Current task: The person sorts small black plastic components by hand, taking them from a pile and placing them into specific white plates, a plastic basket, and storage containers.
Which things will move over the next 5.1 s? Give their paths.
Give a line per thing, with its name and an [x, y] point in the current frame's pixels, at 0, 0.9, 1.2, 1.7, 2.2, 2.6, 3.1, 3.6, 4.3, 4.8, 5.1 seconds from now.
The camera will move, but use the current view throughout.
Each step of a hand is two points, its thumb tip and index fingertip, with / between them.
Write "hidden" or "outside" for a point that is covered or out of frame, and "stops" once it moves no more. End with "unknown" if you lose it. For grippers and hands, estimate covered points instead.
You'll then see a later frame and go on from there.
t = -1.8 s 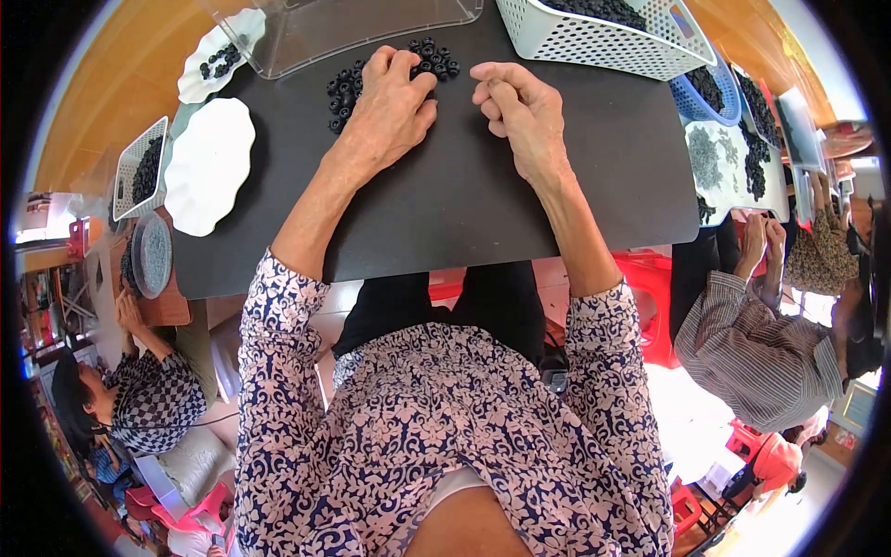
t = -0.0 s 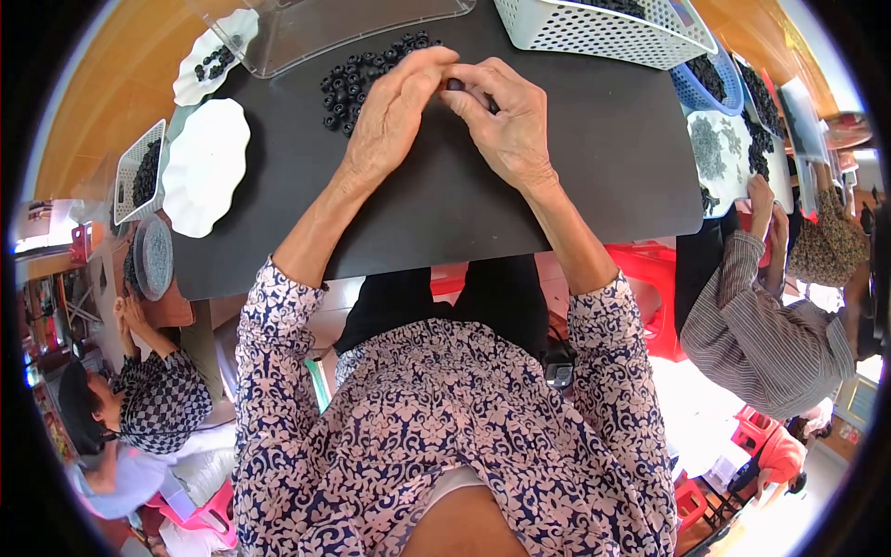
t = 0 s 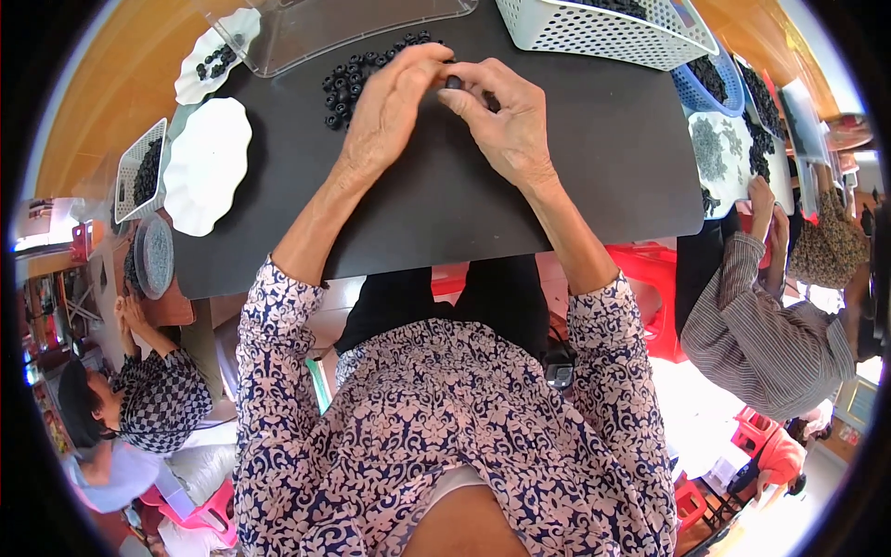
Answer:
handful of black plastic components: [491, 102] [503, 113] [502, 107] [501, 96] [498, 95] [496, 95] [493, 94] [520, 88] [494, 84] [490, 94] [491, 92]
left hand: [422, 63]/[439, 59] [427, 74]/[441, 46] [422, 72]/[423, 53] [448, 68]/[453, 72] [452, 53]/[466, 61] [460, 64]/[469, 81] [432, 55]/[443, 66] [436, 60]/[460, 45] [452, 52]/[460, 52] [442, 48]/[452, 48] [451, 59]/[460, 65]
right hand: [447, 95]/[448, 75] [493, 58]/[471, 81] [492, 58]/[473, 76] [455, 90]/[463, 62] [456, 89]/[459, 64] [468, 83]/[470, 59] [461, 83]/[466, 58] [519, 48]/[498, 51] [456, 84]/[462, 55] [457, 86]/[460, 62] [461, 82]/[461, 63]

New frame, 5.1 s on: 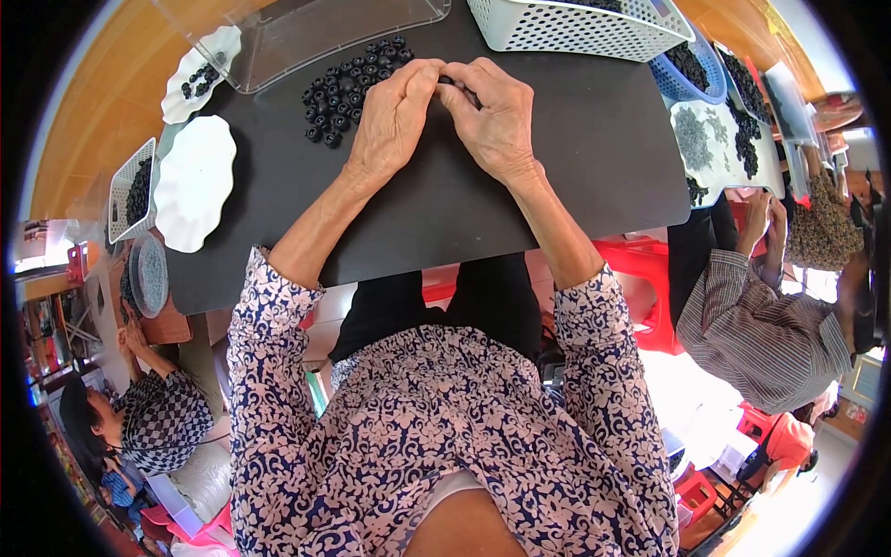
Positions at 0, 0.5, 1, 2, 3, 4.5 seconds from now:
handful of black plastic components: [472, 97] [492, 100] [470, 97] [470, 100] [471, 104] hidden
left hand: [430, 67]/[440, 73] [413, 49]/[411, 38] [441, 55]/[436, 43] [426, 69]/[424, 50] [426, 77]/[423, 49] [406, 143]/[409, 126]
right hand: [441, 90]/[441, 71] [491, 54]/[471, 66] [435, 89]/[443, 64] [425, 98]/[432, 73] [437, 96]/[437, 70] [424, 92]/[419, 73]

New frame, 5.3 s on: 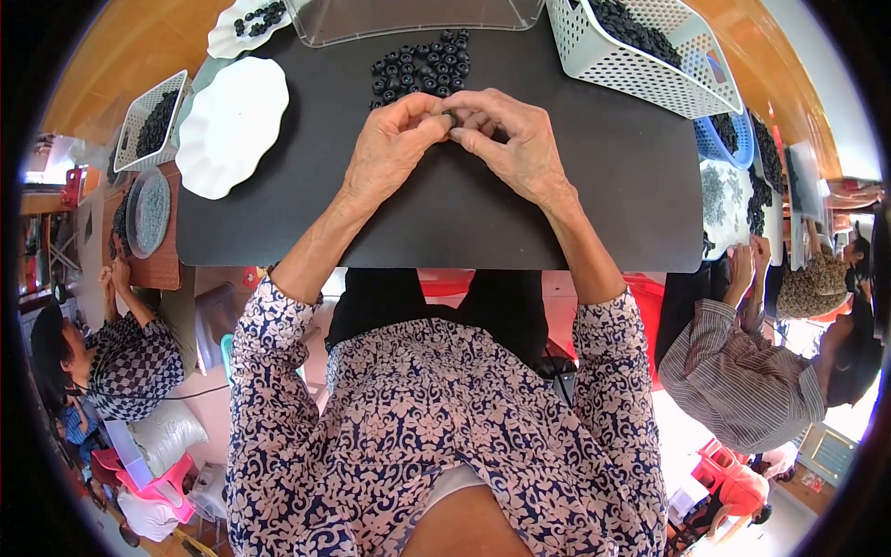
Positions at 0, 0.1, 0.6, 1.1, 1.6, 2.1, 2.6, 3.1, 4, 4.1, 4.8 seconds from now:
left hand: [446, 120]/[452, 116] [447, 120]/[453, 116] [452, 120]/[453, 103] [434, 110]/[443, 96] [431, 118]/[445, 105] [423, 107]/[423, 84] [413, 105]/[417, 85] [458, 93]/[474, 99] [417, 79]/[439, 65] [419, 90]/[444, 74] [448, 102]/[455, 81]
right hand: [461, 133]/[449, 106] [458, 138]/[448, 106] [451, 137]/[453, 115] [448, 140]/[450, 116] [449, 128]/[452, 113] [497, 81]/[482, 100] [481, 97]/[476, 98] [461, 115]/[466, 81] [537, 64]/[506, 87] [536, 64]/[505, 93] [487, 94]/[482, 85]

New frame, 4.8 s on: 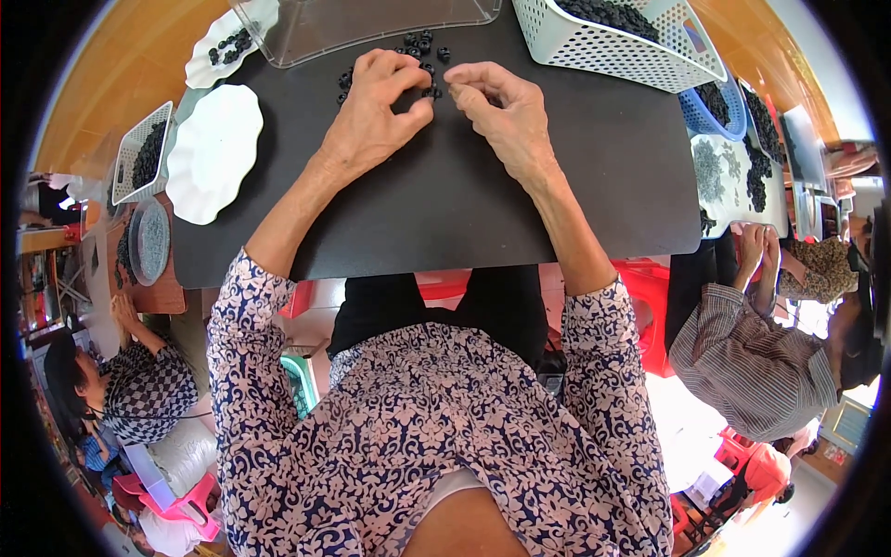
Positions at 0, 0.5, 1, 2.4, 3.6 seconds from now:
left hand: [421, 104]/[426, 82] [432, 92]/[449, 96] [431, 83]/[443, 58] [452, 60]/[475, 67] [424, 61]/[416, 45]
right hand: [457, 91]/[451, 82] [441, 107]/[440, 78] [447, 98]/[450, 84] [458, 98]/[457, 72] [489, 64]/[470, 76]

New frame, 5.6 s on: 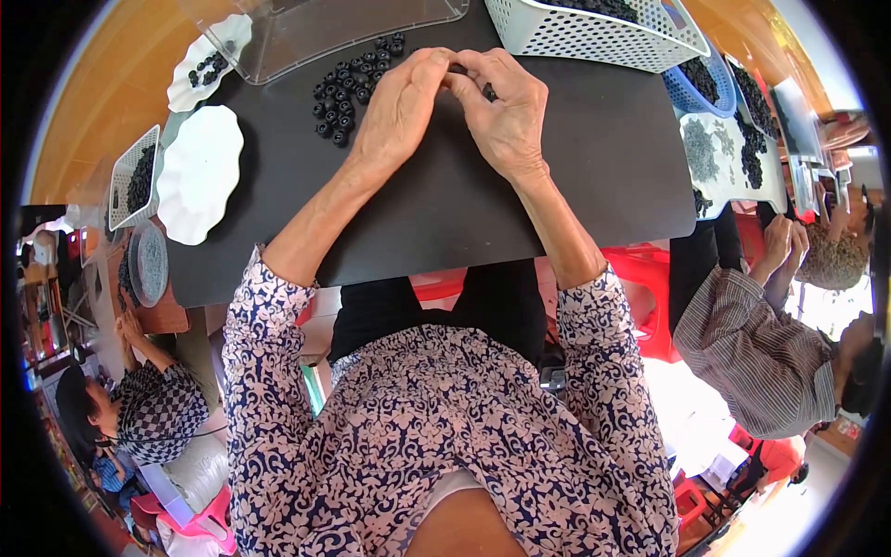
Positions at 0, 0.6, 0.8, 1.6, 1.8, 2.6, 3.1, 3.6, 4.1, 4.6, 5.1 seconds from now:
small black plastic component: hidden hidden [433, 55] [438, 82] [442, 75] hidden hidden hidden hidden hidden hidden
small black plastic component: hidden hidden hidden hidden hidden hidden hidden [367, 129] [378, 138] [398, 104] hidden
handful of black plastic components: [490, 92] [487, 90] [483, 91] [466, 94] [473, 91] outside hidden hidden hidden hidden hidden
left hand: [434, 59]/[453, 60] [434, 51]/[431, 45] [434, 51]/[440, 51] [428, 69]/[441, 61] [426, 63]/[445, 62] [451, 120]/[469, 117] [360, 133]/[351, 124] [361, 136]/[368, 135] [363, 137]/[373, 142] [355, 126]/[350, 105] [366, 115]/[357, 98]
right hand: [449, 79]/[454, 60] [477, 49]/[463, 52] [459, 63]/[458, 55] [425, 94]/[428, 69] [430, 91]/[432, 66] outside [418, 78]/[413, 69] [369, 154]/[357, 119] [373, 153]/[361, 125] [386, 123]/[388, 102] [402, 95]/[395, 95]

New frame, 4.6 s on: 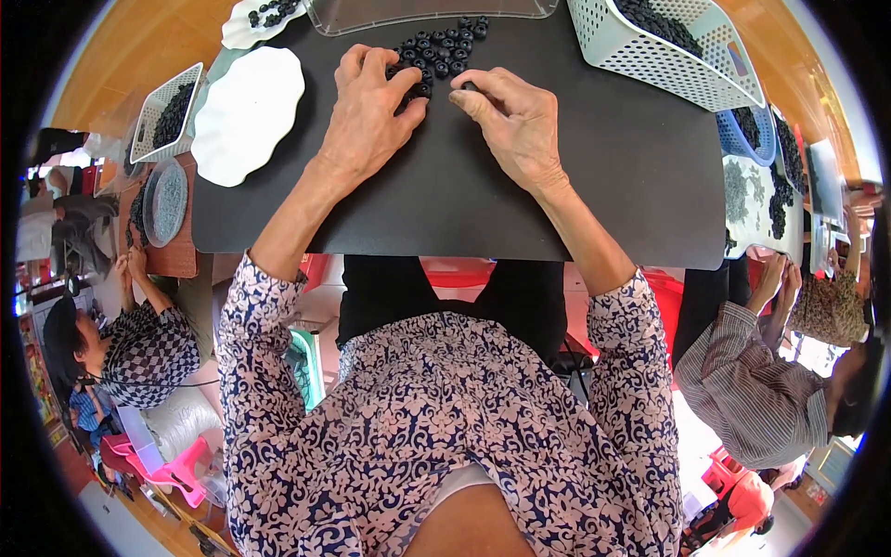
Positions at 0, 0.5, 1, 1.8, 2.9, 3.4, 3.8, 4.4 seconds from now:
left hand: [416, 100]/[415, 78] [429, 91]/[423, 72] [439, 93]/[456, 92] [388, 94]/[389, 74] [463, 61]/[492, 78] [392, 76]/[399, 57] [404, 85]/[404, 71] [441, 89]/[459, 92]
right hand: [452, 104]/[458, 83] [474, 79]/[465, 78] [450, 112]/[451, 82] [469, 88]/[476, 84] [449, 112]/[446, 89] [483, 74]/[478, 112] [466, 85]/[462, 95] [453, 107]/[452, 78]

